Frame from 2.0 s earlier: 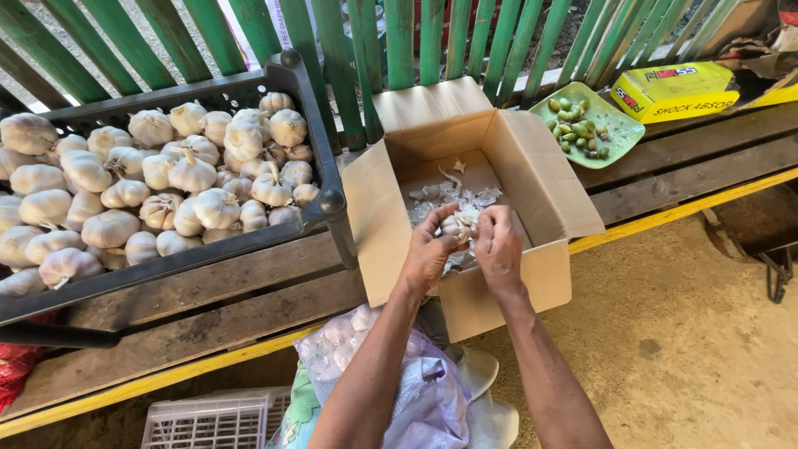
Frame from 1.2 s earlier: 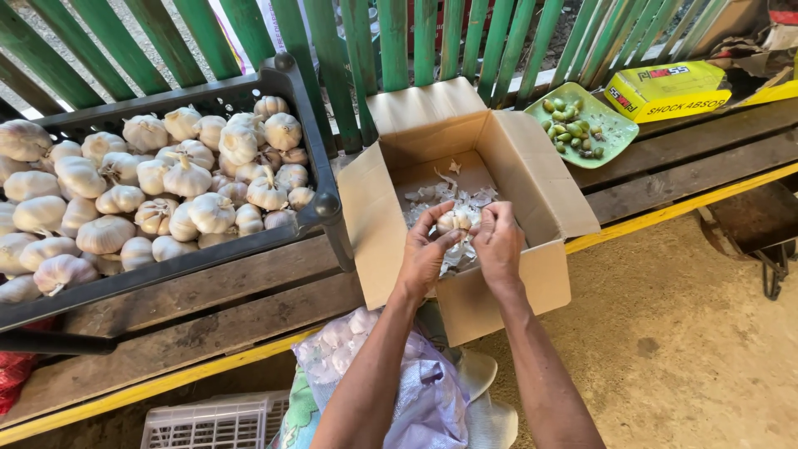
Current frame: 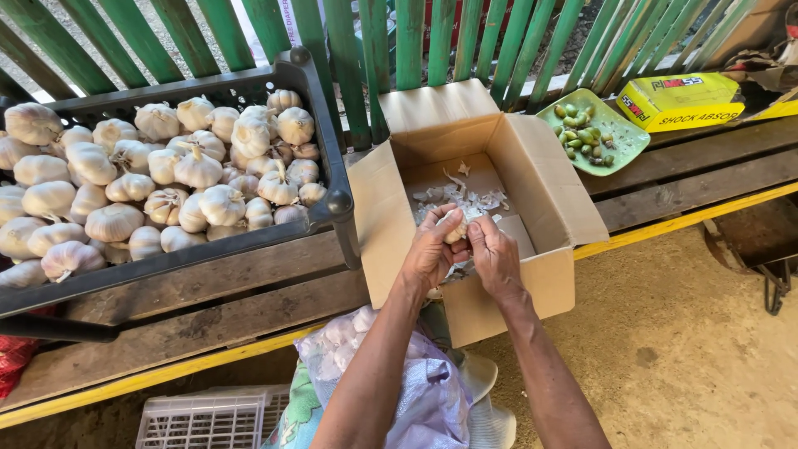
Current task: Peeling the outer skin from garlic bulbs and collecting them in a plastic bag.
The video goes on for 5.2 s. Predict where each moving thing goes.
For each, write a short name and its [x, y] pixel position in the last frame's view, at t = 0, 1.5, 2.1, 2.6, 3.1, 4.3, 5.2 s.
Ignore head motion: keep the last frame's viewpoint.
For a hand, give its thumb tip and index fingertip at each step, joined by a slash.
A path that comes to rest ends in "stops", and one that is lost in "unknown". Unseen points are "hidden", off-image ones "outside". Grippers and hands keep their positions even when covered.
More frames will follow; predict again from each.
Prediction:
garlic bulb with exposed cloves: [453, 228] [455, 227] [462, 227] stops
left hand: [453, 210]/[455, 209] [408, 202]/[434, 204] [439, 208]/[451, 216] [456, 216]/[460, 216] [447, 211]/[455, 212] [446, 210]/[451, 211] [448, 219]/[446, 217]
right hand: [471, 223]/[470, 228] [464, 232]/[467, 211] [470, 233]/[476, 214] [465, 232]/[470, 215] [469, 231]/[475, 215] [464, 233]/[470, 211] [462, 236]/[469, 216]

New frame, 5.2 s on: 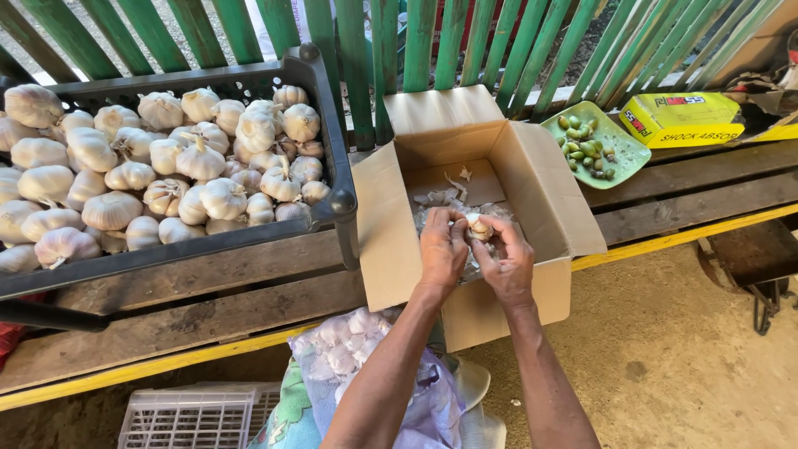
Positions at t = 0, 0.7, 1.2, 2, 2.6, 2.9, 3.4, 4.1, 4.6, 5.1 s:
garlic bulb with exposed cloves: [478, 227] [479, 226] [480, 231] [484, 226] [478, 224] [477, 220] [466, 227] [203, 175] [245, 153] [245, 153]
left hand: [461, 221]/[459, 219] [467, 227]/[468, 217] [460, 227]/[460, 223] [485, 244]/[479, 207] [472, 227]/[473, 214] [453, 217]/[456, 219] [469, 230]/[464, 210] [233, 238]/[216, 226] [285, 355]/[285, 343] [297, 359]/[293, 346]
right hand: [475, 239]/[483, 219] [475, 241]/[484, 219] [479, 244]/[485, 221] [505, 224]/[500, 217] [478, 238]/[485, 212] [480, 230]/[487, 208] [488, 226]/[486, 221] [474, 318]/[469, 320] [376, 434]/[348, 418] outside/[354, 425]

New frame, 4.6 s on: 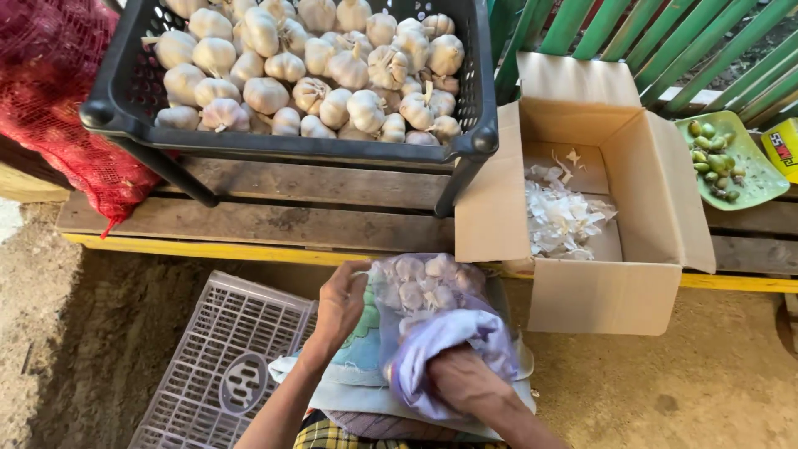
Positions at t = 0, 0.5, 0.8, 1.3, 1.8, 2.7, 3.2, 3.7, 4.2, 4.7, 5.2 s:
small white garlic bulb: hidden hidden hidden [593, 231] [613, 216] [609, 219] [598, 217] [604, 223] [591, 227] [601, 223] [599, 224]
left hand: [368, 277]/[369, 266] [376, 284]/[373, 272] [414, 270]/[415, 257] [586, 234]/[588, 216] [584, 226]/[585, 208] [603, 238]/[606, 201] [576, 211]/[577, 212] [604, 224]/[605, 209] [579, 216]/[579, 213] [597, 230]/[592, 215] [580, 211]/[579, 216]
right hand: [434, 374]/[411, 350] [436, 389]/[415, 359] [475, 395]/[455, 372] [588, 245]/[611, 226] [589, 234]/[616, 214] [595, 236]/[619, 200] [598, 237]/[614, 203] [586, 241]/[610, 207] [575, 242]/[598, 213] [583, 240]/[610, 209] [583, 236]/[612, 209]

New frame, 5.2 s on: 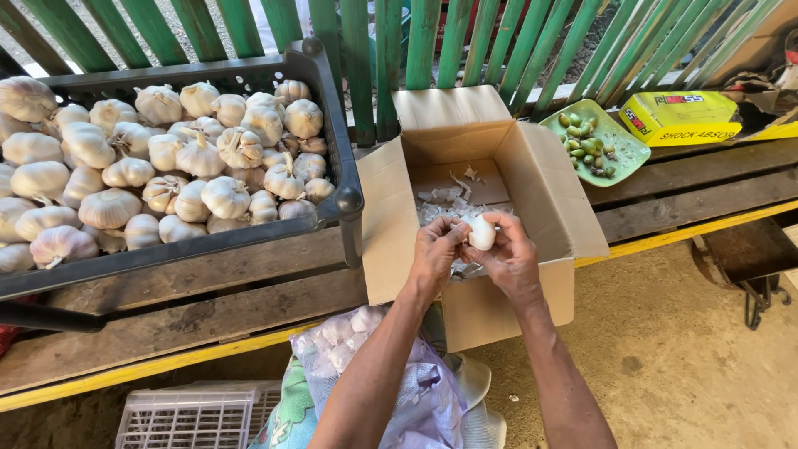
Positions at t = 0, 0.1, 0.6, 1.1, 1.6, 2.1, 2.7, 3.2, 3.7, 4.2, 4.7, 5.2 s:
small white garlic bulb: [481, 233] [481, 232] [485, 231] [481, 241] [502, 232] [485, 225] [478, 228] [471, 225] [463, 229] [458, 231] [460, 236] [465, 233]
left hand: [464, 225]/[466, 229] [461, 224]/[463, 227] [471, 226]/[465, 240] [470, 229]/[470, 241] [458, 216]/[466, 227] [486, 230]/[481, 207] [466, 220]/[470, 216] [465, 217]/[471, 206] [443, 206]/[459, 214] [464, 216]/[461, 222] [447, 215]/[452, 224] [458, 214]/[468, 223]
right hand: [469, 250]/[485, 218] [471, 249]/[485, 215] [479, 238]/[481, 215] [487, 221]/[479, 228] [523, 210]/[496, 216] [493, 236]/[494, 204] [471, 245]/[481, 210] [471, 240]/[479, 209] [465, 242]/[472, 217] [455, 251]/[468, 216] [452, 254]/[459, 224] [464, 248]/[467, 221]

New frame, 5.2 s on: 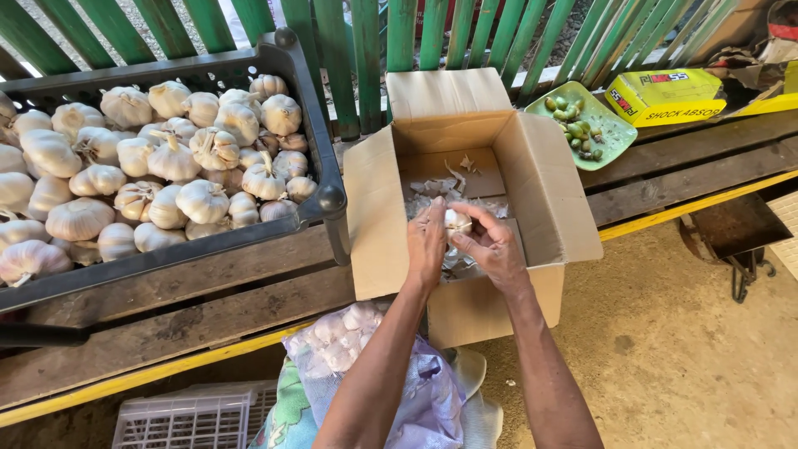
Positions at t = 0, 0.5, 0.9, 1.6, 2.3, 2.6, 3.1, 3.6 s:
small white garlic bulb: [455, 223] [472, 212] [460, 215] [468, 212] [457, 210] [456, 207] [450, 208] [445, 208]
left hand: [447, 203]/[458, 213] [444, 209]/[445, 207] [456, 205]/[463, 195] [449, 226]/[431, 182] [461, 219]/[454, 190] [448, 205]/[449, 188] [445, 201]/[450, 186] [434, 194]/[445, 192]
right hand: [454, 238]/[457, 210] [480, 221]/[488, 199] [463, 226]/[468, 200] [479, 210]/[474, 199] [499, 201]/[496, 201] [495, 202]/[486, 205] [462, 217]/[466, 200] [458, 215]/[466, 214]

